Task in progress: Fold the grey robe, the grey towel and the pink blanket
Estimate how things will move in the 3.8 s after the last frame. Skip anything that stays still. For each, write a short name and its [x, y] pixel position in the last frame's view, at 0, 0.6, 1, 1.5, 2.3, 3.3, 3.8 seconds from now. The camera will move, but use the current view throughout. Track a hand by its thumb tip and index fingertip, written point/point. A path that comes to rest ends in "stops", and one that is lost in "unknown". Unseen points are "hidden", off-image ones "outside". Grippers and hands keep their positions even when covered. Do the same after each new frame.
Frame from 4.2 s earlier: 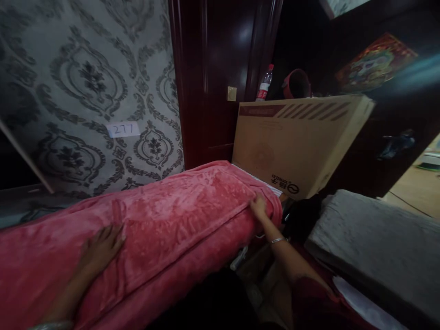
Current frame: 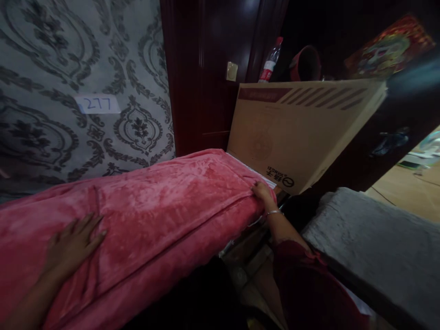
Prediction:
pink fleece blanket: [137, 217] [139, 217] [140, 211] [139, 215] [141, 209] stops
left hand: [102, 229]/[100, 216] [172, 240]/[172, 233] [169, 241]/[181, 234] [169, 246]/[181, 236] [199, 205]/[204, 209] [224, 200]/[228, 191] [227, 202]/[230, 192]
right hand: [253, 188]/[253, 186] [255, 188]/[255, 187] [255, 188]/[254, 189] [255, 187]/[254, 189] [254, 187]/[254, 187] [221, 161]/[221, 162] [217, 158]/[217, 161]

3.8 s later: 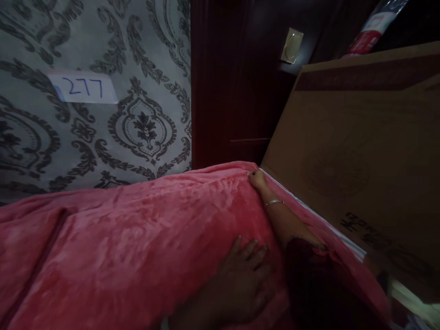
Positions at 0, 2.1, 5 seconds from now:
pink fleece blanket: [127, 252] [135, 297] outside
left hand: [276, 298]/[279, 264] outside/[61, 323] unknown
right hand: [248, 175]/[247, 179] [310, 238]/[301, 231] outside

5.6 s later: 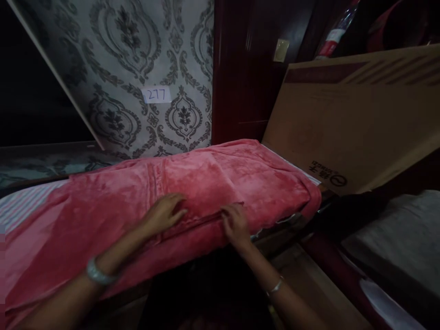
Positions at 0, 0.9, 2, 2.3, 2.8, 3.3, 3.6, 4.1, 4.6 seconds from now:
pink fleece blanket: [166, 196] [165, 196] [165, 201] [164, 205] [169, 201] [171, 209] stops
left hand: [185, 208]/[188, 201] [171, 229]/[181, 226] [164, 161]/[162, 164] [164, 164]/[162, 168] [162, 166]/[161, 167] stops
right hand: [223, 215]/[218, 208] [242, 205]/[240, 195] [241, 208]/[237, 204] [248, 191]/[246, 184] [196, 163]/[197, 158] unknown

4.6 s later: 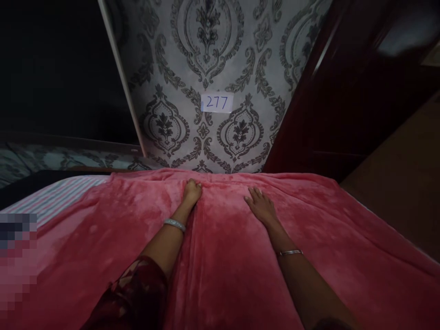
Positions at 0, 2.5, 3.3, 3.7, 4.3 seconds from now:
left hand: [198, 184]/[197, 184] [206, 197]/[196, 185] [203, 210]/[199, 185] [201, 208]/[194, 185] [218, 226]/[213, 206]
right hand: [245, 197]/[249, 188] [222, 249]/[216, 233] [216, 318]/[196, 291] [200, 324]/[185, 310] outside

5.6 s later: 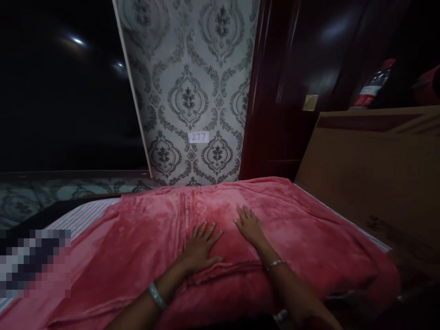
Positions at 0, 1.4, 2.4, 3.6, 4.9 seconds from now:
pink fleece blanket: [192, 227] [191, 233] [189, 231] [188, 237] [187, 236]
left hand: [222, 261]/[222, 232] [195, 195]/[193, 195] [222, 262]/[221, 234] [186, 283]/[178, 257] [189, 258]/[194, 242]
right hand: [236, 219]/[237, 207] [236, 220]/[237, 209] [236, 220]/[238, 210] [208, 261]/[204, 243] [243, 233]/[239, 224]

